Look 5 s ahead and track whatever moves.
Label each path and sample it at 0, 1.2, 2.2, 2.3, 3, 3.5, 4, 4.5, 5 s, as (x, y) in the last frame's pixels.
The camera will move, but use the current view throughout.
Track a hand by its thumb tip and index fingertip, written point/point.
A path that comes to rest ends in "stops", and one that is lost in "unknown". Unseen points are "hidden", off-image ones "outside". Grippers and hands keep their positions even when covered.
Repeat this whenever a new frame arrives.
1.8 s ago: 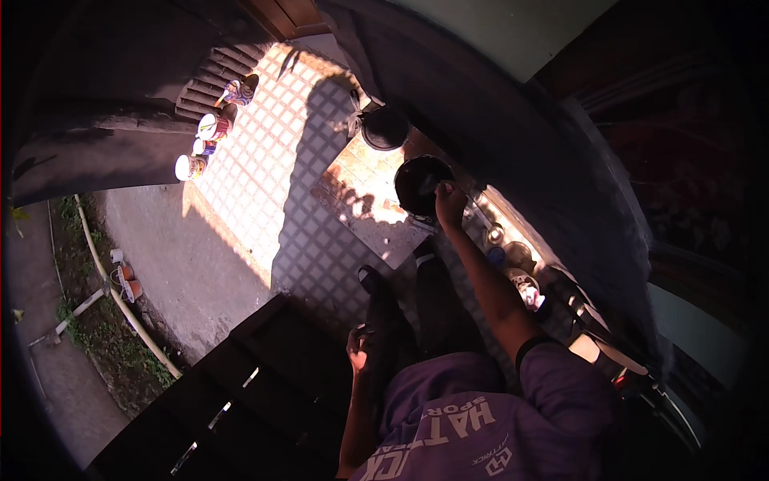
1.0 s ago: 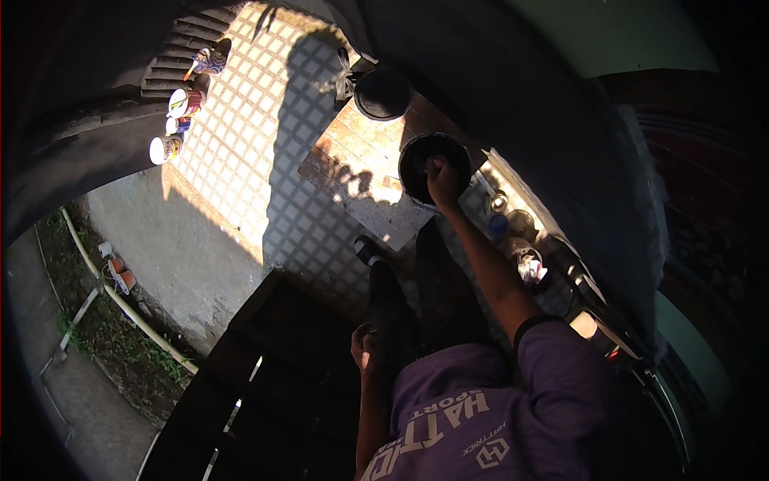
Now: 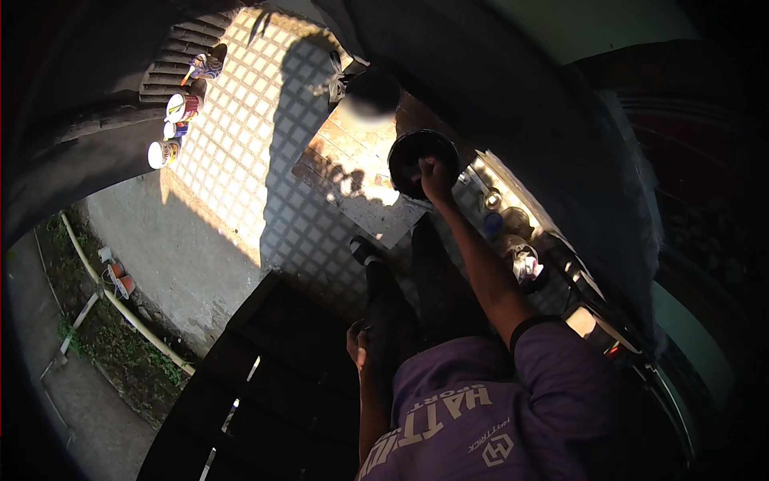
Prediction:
wide paintbrush with red-tipped handle: (419, 172) (424, 169) (426, 169) (420, 167) (430, 168) (452, 182) (426, 172) (398, 211) (327, 367)
left hand: (361, 331)/(360, 322) (366, 332)/(365, 323) (364, 334)/(364, 325) (364, 335)/(364, 325) (361, 331)/(361, 321) (337, 325)/(335, 314) (361, 354)/(356, 348) (373, 363)/(369, 361) (427, 386)/(426, 382)
right hand: (418, 159)/(419, 162) (434, 159)/(431, 159) (433, 154)/(436, 154) (421, 156)/(425, 154) (447, 150)/(441, 152) (499, 173)/(485, 171) (457, 177)/(446, 170) (410, 227)/(403, 222) (341, 365)/(355, 363)

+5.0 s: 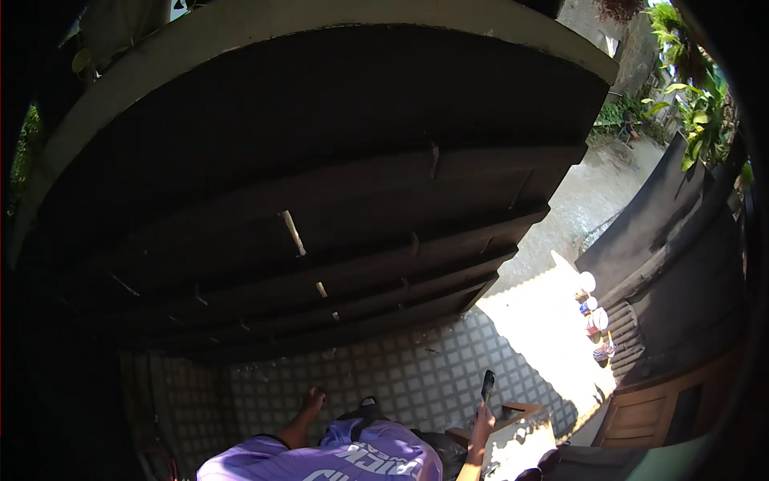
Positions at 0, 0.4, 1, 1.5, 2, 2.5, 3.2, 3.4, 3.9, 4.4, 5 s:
wide paintbrush with red-tipped handle: (487, 391) (452, 336) (437, 287) (440, 295) (427, 316) (451, 258) (425, 272) (448, 273) (445, 271) (553, 235) (465, 276)
left hand: (325, 394)/(323, 391) (293, 377)/(288, 370) (309, 302)/(296, 288) (317, 319)/(314, 307) (314, 376)/(309, 366) (296, 399)/(293, 391) (308, 383)/(306, 376) (312, 379)/(310, 372) (317, 365)/(316, 358) stops
right hand: (484, 403)/(478, 414) (451, 352)/(446, 360) (446, 300)/(448, 302) (446, 310)/(444, 323) (432, 331)/(428, 338) (446, 277)/(438, 282) (431, 287)/(427, 286) (453, 287)/(449, 288) (451, 286)/(447, 284) (549, 245)/(542, 247) (473, 290)/(463, 295)

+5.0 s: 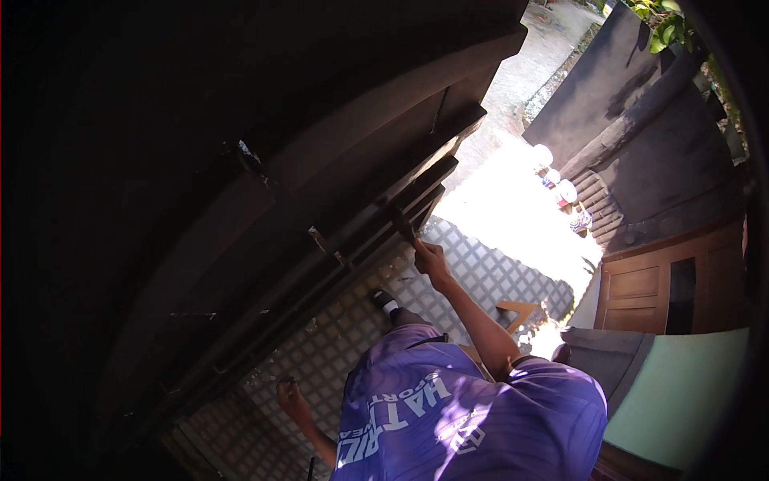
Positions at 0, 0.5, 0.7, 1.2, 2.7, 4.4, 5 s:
wide paintbrush with red-tipped handle: (402, 225) (419, 194) (339, 296) (335, 263) (270, 333) (274, 303) (325, 266)
left hand: (294, 386)/(291, 380) (310, 402)/(306, 397) (316, 407)/(314, 402) (346, 440)/(343, 435) (250, 431)/(249, 426) (258, 428)/(256, 421) (251, 429)/(253, 421)
right hand: (418, 240)/(409, 247) (420, 213)/(410, 214) (355, 302)/(355, 303) (328, 287)/(331, 286) (270, 354)/(284, 342) (287, 326)/(285, 309) (327, 283)/(330, 264)

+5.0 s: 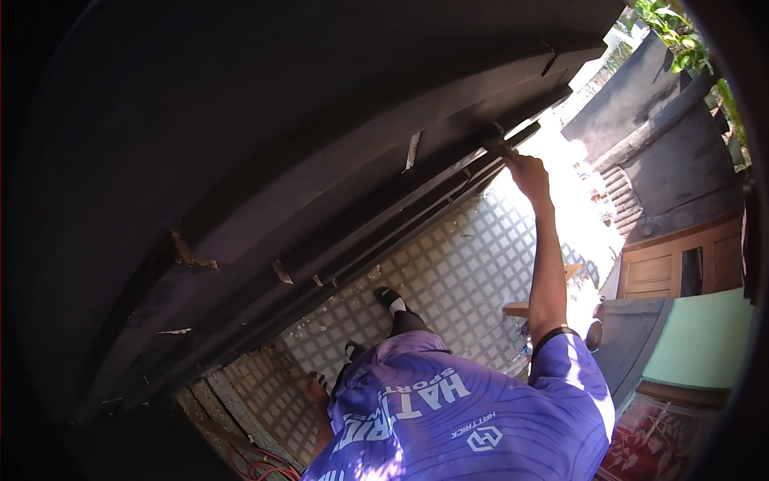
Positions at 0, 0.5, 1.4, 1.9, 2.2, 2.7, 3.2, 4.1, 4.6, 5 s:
wide paintbrush with red-tipped handle: (501, 150) (340, 250) (386, 225) (271, 294) (264, 308) (286, 289) (227, 342) (216, 354) (230, 343) (241, 336)
left hand: (312, 379)/(313, 371) (315, 380)/(311, 373) (322, 402)/(319, 396) (326, 416)/(323, 410) (321, 428)/(319, 424) (312, 440)/(310, 436) (189, 427)/(177, 423) (160, 384)/(146, 383) (158, 391)/(147, 383) (156, 391)/(146, 383)
right hand: (503, 163)/(502, 151) (361, 269)/(356, 248) (385, 241)/(386, 222) (287, 320)/(278, 296) (292, 332)/(271, 311) (314, 311)/(298, 289) (238, 361)/(227, 340) (216, 369)/(222, 352) (247, 363)/(245, 345) (244, 358)/(246, 337)

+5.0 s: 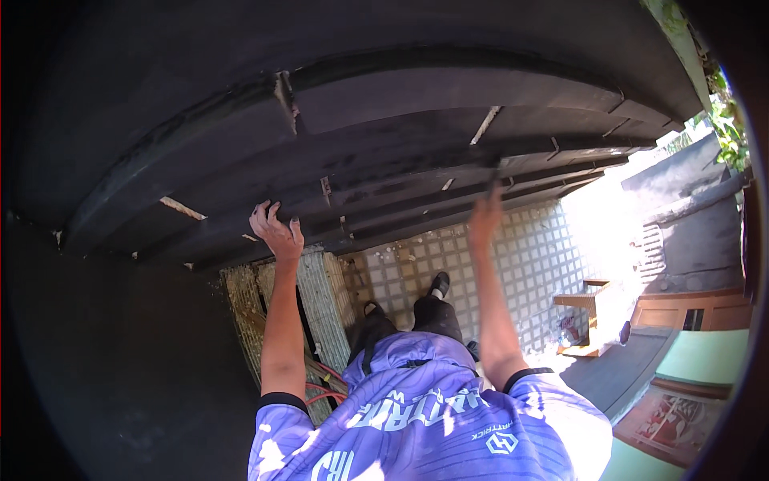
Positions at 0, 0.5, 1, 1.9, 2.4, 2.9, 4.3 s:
wide paintbrush with red-tipped handle: (495, 178) (471, 184) (463, 188) (489, 170) (559, 161) (556, 186) (546, 161)
left hand: (293, 217)/(275, 204) (288, 227)/(271, 207) (291, 224)/(272, 204) (295, 225)/(271, 206) (295, 225)/(274, 204) (315, 265)/(288, 249) (390, 315)/(380, 299)
right hand: (481, 202)/(493, 183) (479, 210)/(482, 193) (458, 216)/(472, 195) (485, 188)/(487, 176) (551, 169)/(550, 170) (552, 193)/(556, 189) (549, 177)/(552, 172)

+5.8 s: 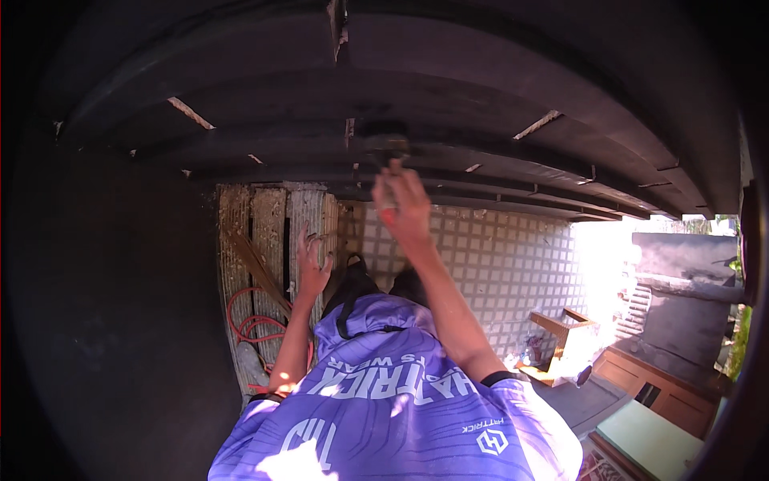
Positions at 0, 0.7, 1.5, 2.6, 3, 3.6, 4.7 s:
wide paintbrush with red-tipped handle: (388, 155) (391, 154) (364, 150) (532, 182) (372, 152) (326, 148) (334, 149)
left hand: (327, 257)/(323, 239) (313, 257)/(308, 238) (326, 249)/(324, 229) (325, 251)/(328, 236) (314, 266)/(313, 250) (274, 301)/(264, 288) (96, 285)/(86, 274)
right hand: (391, 181)/(394, 178) (393, 170)/(397, 168) (369, 174)/(371, 170) (515, 192)/(519, 190) (374, 175)/(373, 168) (335, 171)/(334, 163) (336, 150)/(351, 152)

